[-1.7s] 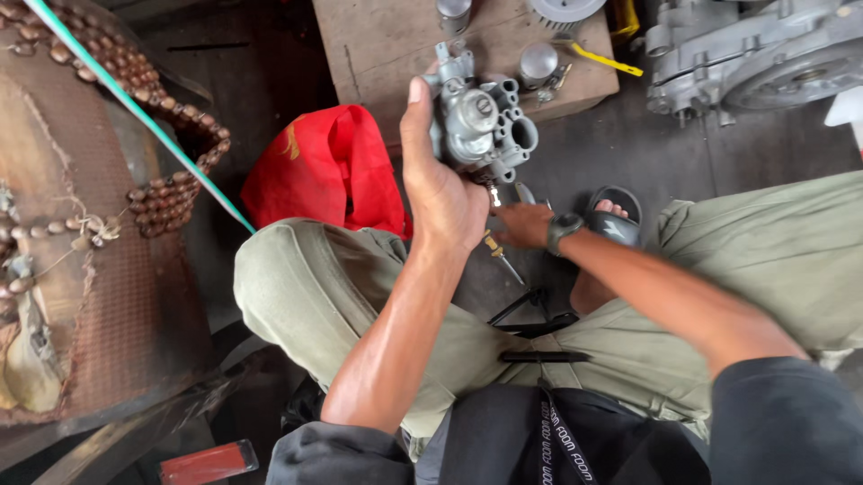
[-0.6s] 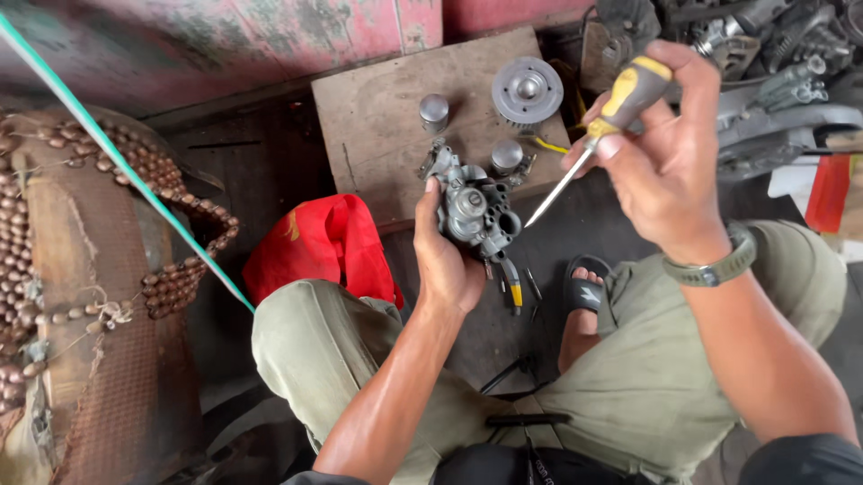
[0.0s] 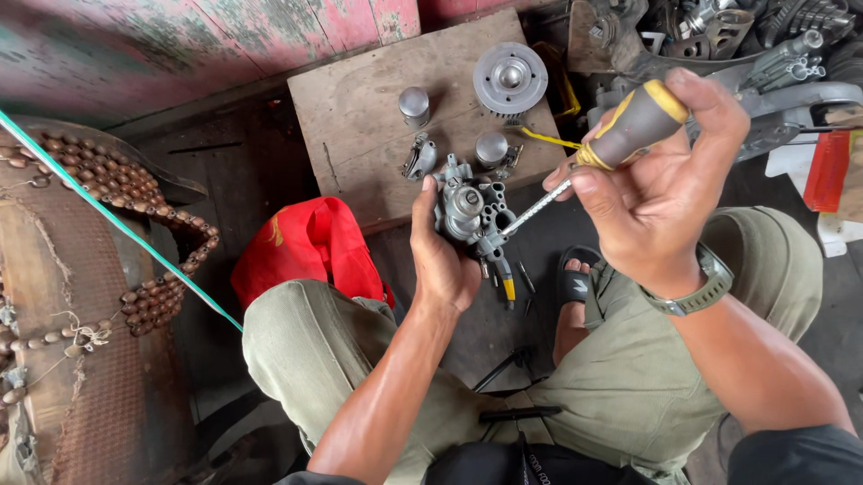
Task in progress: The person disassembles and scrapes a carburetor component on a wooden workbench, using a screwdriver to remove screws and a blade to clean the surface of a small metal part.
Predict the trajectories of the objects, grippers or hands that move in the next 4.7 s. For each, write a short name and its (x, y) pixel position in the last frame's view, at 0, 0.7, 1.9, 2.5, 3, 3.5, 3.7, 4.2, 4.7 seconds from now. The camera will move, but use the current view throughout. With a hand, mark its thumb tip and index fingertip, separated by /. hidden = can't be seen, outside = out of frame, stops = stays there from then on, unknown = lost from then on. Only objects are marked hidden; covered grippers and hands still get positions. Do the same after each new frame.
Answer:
grey metal carburetor: (472, 210) (483, 209) (487, 201) (491, 205) (492, 207) (488, 205) stops
yellow and grey screwdriver: (600, 151) (599, 163) (566, 184) (558, 204) (560, 195) (551, 205) (558, 202) (555, 211) (555, 197)
left hand: (427, 181)/(460, 167) (437, 178)/(467, 167) (444, 167)/(493, 158) (453, 170)/(501, 161) (456, 172)/(506, 179) (452, 171)/(497, 172) (451, 171)/(499, 191) (450, 170)/(499, 195) (452, 171)/(505, 187)
right hand: (580, 171)/(675, 92) (556, 177)/(662, 115) (532, 210)/(521, 199) (519, 227)/(529, 214) (533, 222)/(531, 205) (524, 234)/(533, 223) (523, 232)/(520, 210) (516, 233)/(518, 219) (526, 224)/(510, 211)

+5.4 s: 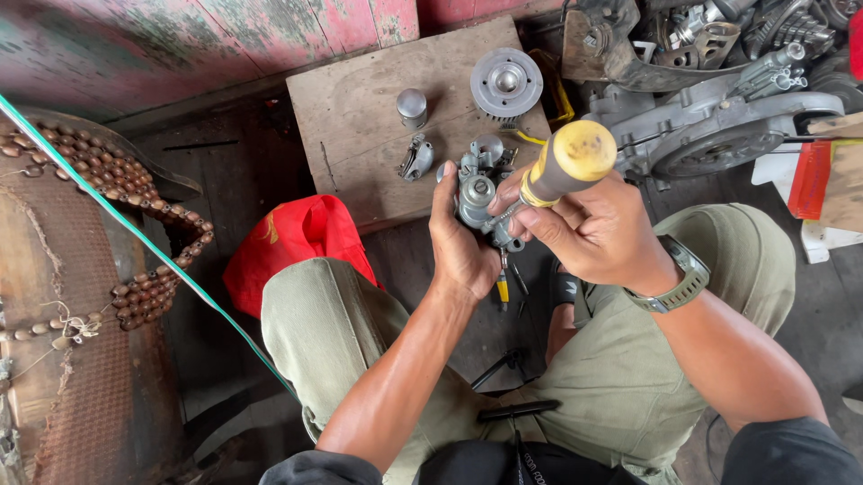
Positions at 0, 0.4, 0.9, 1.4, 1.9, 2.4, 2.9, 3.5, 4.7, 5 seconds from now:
grey metal carburetor: (480, 198) (478, 198) (479, 197) (481, 198) (480, 197) (481, 198) (480, 198) (486, 199) (488, 200) (505, 208)
yellow and grey screwdriver: (546, 182) (554, 183) (554, 186) (554, 190) (555, 188) (562, 186) (567, 184) (561, 184) (572, 183) (625, 151)
left hand: (452, 168)/(503, 179) (446, 162)/(500, 181) (446, 169)/(499, 174) (448, 169)/(497, 170) (445, 168)/(495, 178) (444, 158)/(493, 167) (448, 167)/(498, 173) (453, 163)/(496, 172) (456, 167)/(499, 171) (472, 169)/(506, 182)
right hand: (518, 212)/(504, 201) (528, 212)/(505, 195) (517, 214)/(501, 196) (511, 211)/(503, 197) (518, 216)/(500, 203) (509, 212)/(508, 193) (515, 212)/(508, 204) (507, 214)/(510, 194) (510, 209)/(515, 198) (555, 175)/(560, 164)

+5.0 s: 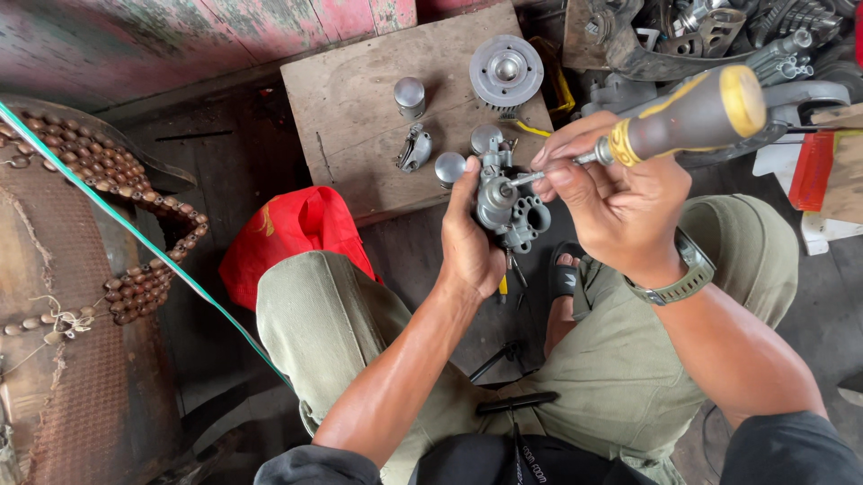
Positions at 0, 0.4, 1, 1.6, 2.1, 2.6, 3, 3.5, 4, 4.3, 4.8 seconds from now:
grey metal carburetor: (504, 201) (516, 210) stops
yellow and grey screwdriver: (630, 141) (629, 126) (607, 128) (599, 134) (588, 127) (585, 122) (592, 125) (582, 122) (581, 119) (586, 122) (581, 129)
left hand: (471, 161)/(505, 174) (486, 165)/(513, 173) (492, 170)/(522, 179) (492, 167)/(516, 188) (492, 169)/(518, 187) (491, 169)/(518, 188) (487, 170)/(516, 188) (489, 167)/(521, 181) (489, 167)/(517, 182) (489, 168)/(517, 183) (490, 167)/(523, 179)
right hand: (557, 166)/(562, 155) (553, 150)/(558, 154) (556, 155)/(546, 138) (546, 158)/(548, 149) (545, 159)/(548, 151) (550, 157)/(552, 144) (542, 161)/(534, 137) (543, 161)/(555, 153) (543, 160)/(546, 146) (540, 160)/(548, 153) (537, 163)/(545, 162)

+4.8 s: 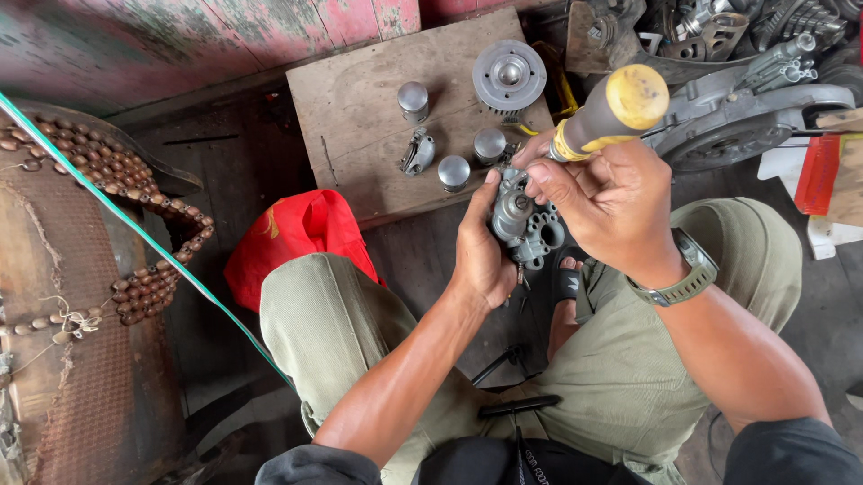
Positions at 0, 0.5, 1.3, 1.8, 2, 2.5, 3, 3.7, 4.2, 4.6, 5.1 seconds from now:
right hand: (537, 167)/(546, 166) (543, 166)/(552, 152) (542, 163)/(535, 155) (539, 168)/(533, 149) (545, 165)/(529, 167) (542, 170)/(532, 154) (539, 168)/(555, 152) (533, 165)/(523, 167) (541, 162)/(532, 157) (532, 166)/(534, 151) (533, 161)/(522, 165)

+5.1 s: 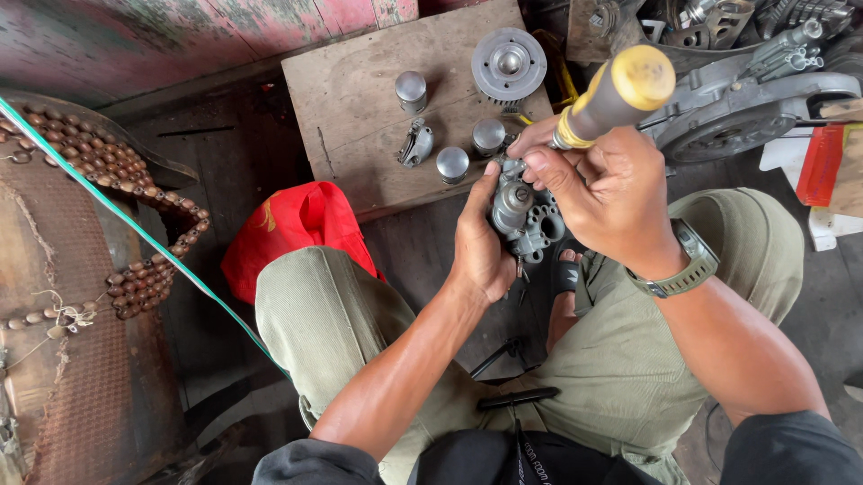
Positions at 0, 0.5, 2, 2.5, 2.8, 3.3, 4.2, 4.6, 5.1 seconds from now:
grey metal carburetor: (519, 206) (517, 207) (514, 203) (516, 202) (516, 202) (512, 199) stops
yellow and grey screwdriver: (581, 123) (572, 115) (606, 136) (618, 141) (624, 129) (616, 139) (646, 147) (593, 173) (592, 181)
left hand: (492, 163)/(524, 177) (492, 163)/(520, 177) (485, 162)/(507, 156) (479, 159)/(509, 145) (478, 159)/(504, 142) (475, 158)/(499, 140) (472, 153)/(497, 148) (466, 153)/(525, 168) (478, 152)/(519, 168)
right hand: (533, 151)/(522, 154) (540, 154)/(534, 144) (606, 149)/(570, 115) (590, 153)/(575, 146) (606, 134)/(579, 141) (625, 154)/(598, 102) (660, 155)/(631, 122) (606, 199)/(572, 152) (601, 202)/(580, 115)

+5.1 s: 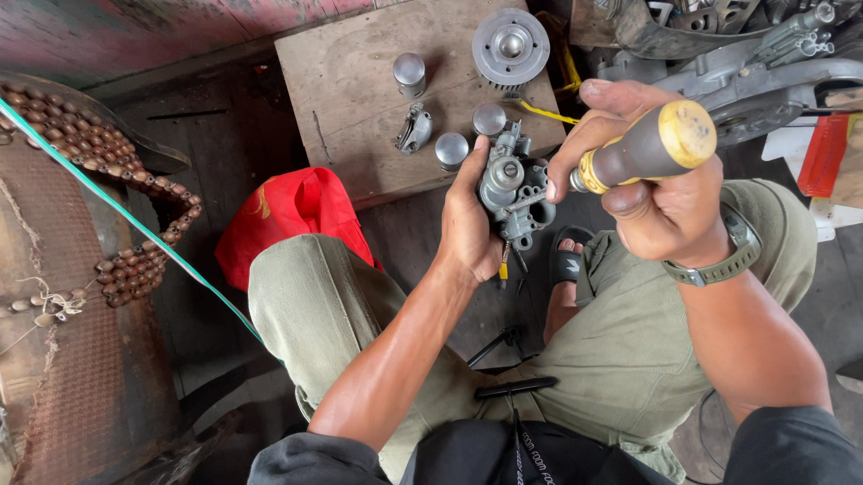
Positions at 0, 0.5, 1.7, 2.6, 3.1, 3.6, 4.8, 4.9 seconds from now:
grey metal carburetor: (511, 183) (517, 191) (497, 183) (441, 269) (433, 307) (444, 311) (444, 289) (445, 289)
yellow and grey screwdriver: (604, 167) (599, 187) (625, 150) (539, 278) (512, 309) (519, 316) (555, 271) (556, 262)
left hand: (480, 137)/(523, 154) (497, 141)/(529, 163) (477, 161)/(488, 141) (427, 243)/(432, 251) (416, 281)/(426, 292) (431, 289)/(439, 294) (426, 278)/(430, 275) (426, 277)/(431, 273)
right hand: (613, 190)/(592, 96) (605, 214)/(573, 152) (617, 166)/(700, 89) (533, 292)/(527, 264) (513, 321)/(508, 297) (519, 326)/(518, 304) (546, 270)/(548, 260) (543, 265)/(547, 250)

